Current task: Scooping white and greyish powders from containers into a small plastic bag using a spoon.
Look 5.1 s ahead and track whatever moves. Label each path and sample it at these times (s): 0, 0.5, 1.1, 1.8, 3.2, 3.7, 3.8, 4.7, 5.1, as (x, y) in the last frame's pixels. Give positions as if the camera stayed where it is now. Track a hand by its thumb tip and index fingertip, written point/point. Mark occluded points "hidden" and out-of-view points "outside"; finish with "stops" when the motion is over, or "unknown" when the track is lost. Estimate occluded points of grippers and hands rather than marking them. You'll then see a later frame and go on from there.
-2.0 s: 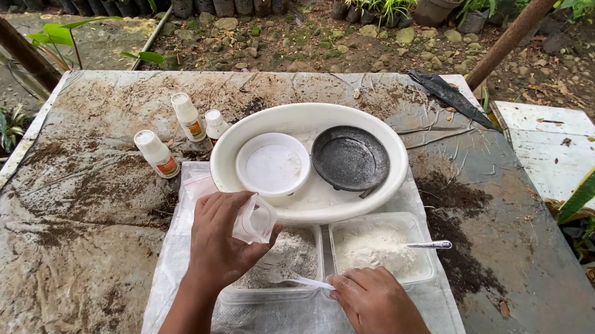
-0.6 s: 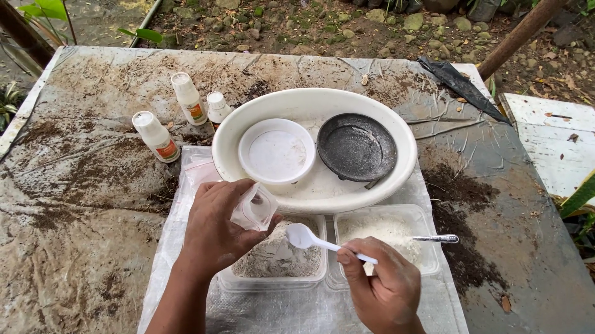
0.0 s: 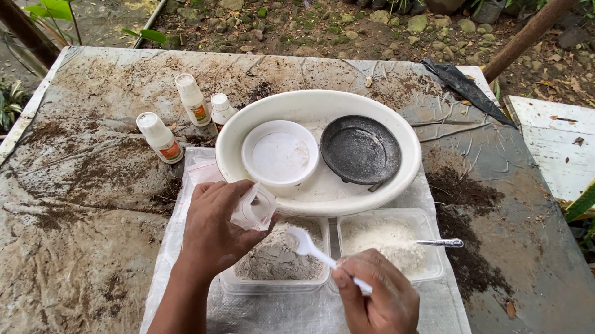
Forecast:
small clear plastic zip bag: (254, 209) (237, 200) (240, 201) (242, 203) (246, 205) (257, 212) (256, 212) (262, 218) (264, 221)
white plastic spoon: (322, 256) (268, 268) (271, 256) (299, 254) (300, 275) (319, 259) (324, 259) (343, 250) (335, 234)
left hand: (279, 223)/(257, 190) (265, 207)/(237, 180) (267, 208)/(239, 181) (268, 212)/(241, 182) (272, 214)/(246, 183) (274, 238)/(257, 188) (273, 234)/(257, 188) (273, 245)/(260, 189) (271, 248)/(263, 193)
right hand: (335, 276)/(337, 270) (265, 286)/(272, 283) (273, 278)/(276, 270) (305, 275)/(307, 269) (303, 301)/(310, 295) (330, 271)/(333, 265) (338, 269)/(341, 264) (370, 260)/(365, 255) (357, 244)/(352, 238)

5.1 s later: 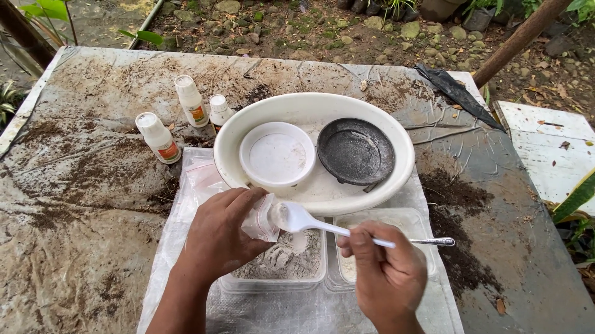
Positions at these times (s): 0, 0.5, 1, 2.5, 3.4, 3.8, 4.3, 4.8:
white plastic spoon: (333, 229) (331, 247) (328, 258) (285, 239) (339, 246) (333, 250) (345, 250) (298, 233)
right hand: (354, 239)/(349, 233) (353, 266)/(355, 257) (343, 269)/(346, 266) (292, 256)/(293, 250) (358, 258)/(355, 251) (347, 262)/(347, 256) (369, 253)/(366, 248) (305, 247)/(306, 242)

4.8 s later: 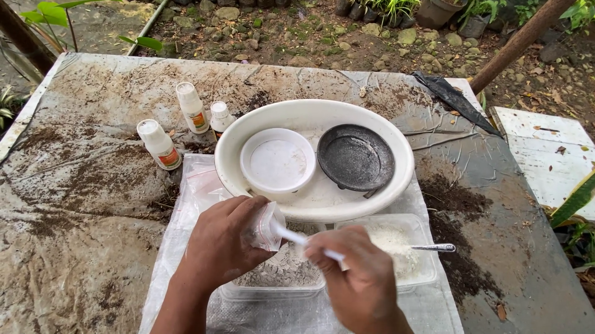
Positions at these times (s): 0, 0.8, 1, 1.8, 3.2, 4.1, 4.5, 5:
white plastic spoon: (300, 240) (319, 263) (332, 258) (322, 257) (306, 255) (335, 264) (350, 258) (298, 248)
left hand: (269, 256)/(265, 200) (271, 247)/(260, 195) (270, 247)/(259, 194) (276, 243)/(261, 194) (272, 246)/(260, 193) (266, 251)/(262, 195) (268, 250)/(263, 195) (270, 256)/(264, 200)
right hand: (308, 255)/(308, 250) (334, 275)/(335, 267) (346, 272)/(349, 264) (337, 272)/(334, 263) (314, 265)/(317, 258) (346, 277)/(349, 271) (380, 261)/(375, 258) (303, 266)/(305, 255)

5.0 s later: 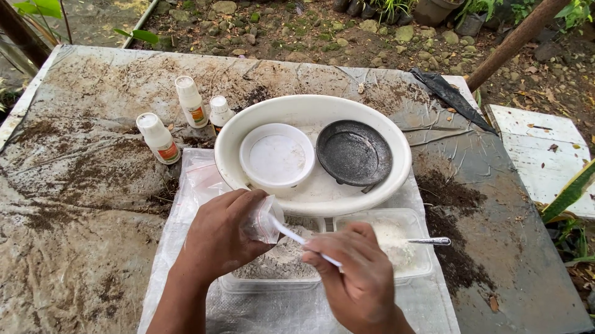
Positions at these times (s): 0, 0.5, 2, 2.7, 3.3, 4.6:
small clear plastic zip bag: (263, 222) (257, 215) (262, 220) (249, 207) (254, 212) (263, 220)
white plastic spoon: (299, 239) (296, 254) (332, 231) (283, 260) (313, 241) (332, 259)
left hand: (270, 249)/(264, 194) (277, 236)/(260, 188) (270, 246)/(263, 191) (259, 231)/(249, 183) (264, 235)/(253, 185) (269, 245)/(265, 192)
right hand: (305, 257)/(307, 247) (307, 264)/(310, 261) (356, 239)/(352, 233) (291, 267)/(296, 265) (323, 252)/(325, 246) (349, 274)/(349, 265)

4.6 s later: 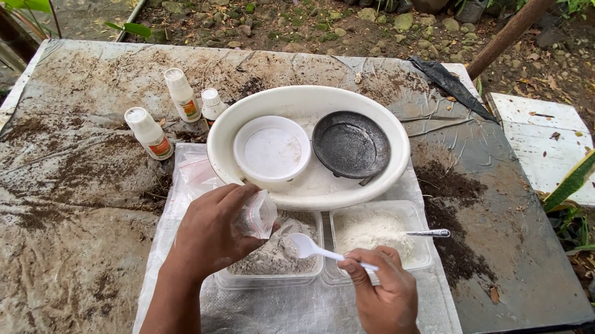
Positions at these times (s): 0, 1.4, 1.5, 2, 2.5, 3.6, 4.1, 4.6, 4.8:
small clear plastic zip bag: (257, 216) (256, 217) (257, 217) (257, 217) (258, 219) (245, 207) (250, 212) stops
white plastic spoon: (328, 254) (333, 244) (329, 243) (330, 244) (330, 228) (259, 265) (308, 257) (327, 252) (326, 261)
left hand: (264, 241)/(258, 188) (260, 243)/(258, 186) (259, 243)/(258, 186) (265, 241)/(259, 187) (265, 246)/(259, 189) (260, 233)/(243, 180) (260, 236)/(251, 183) stops
right hand: (346, 269)/(345, 260) (347, 256)/(349, 255) (336, 256)/(339, 253) (344, 255)/(343, 249) (353, 240)/(349, 231) (260, 273)/(269, 274) (320, 270)/(322, 268) (336, 262)/(342, 263) (336, 268)/(341, 272)

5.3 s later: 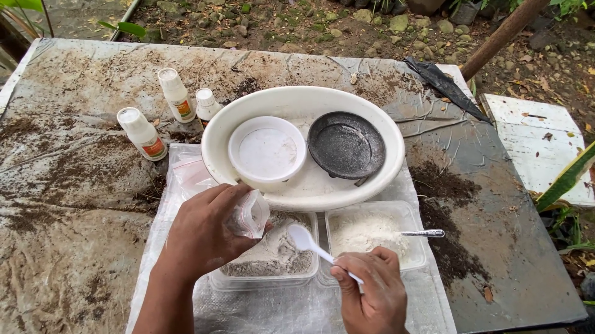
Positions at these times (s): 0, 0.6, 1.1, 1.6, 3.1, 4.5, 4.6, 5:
small clear plastic zip bag: (248, 215) (254, 220) (257, 222) (259, 225) (246, 213) (231, 196) (227, 194) (246, 161)
white plastic spoon: (323, 253) (318, 257) (342, 254) (292, 237) (332, 235) hidden hidden (282, 236)
left hand: (258, 240)/(251, 187) (260, 246)/(254, 190) (263, 248)/(257, 194) (263, 253)/(261, 195) (255, 238)/(247, 183) (243, 205)/(221, 172) (241, 204)/(216, 171) (244, 210)/(202, 148)
right hand: (335, 268)/(336, 266) (326, 267)/(329, 268) (369, 261)/(364, 257) (302, 246)/(301, 250) (360, 247)/(359, 241) (238, 217)/(250, 219) (242, 213)/(248, 217) (276, 164)/(276, 161)

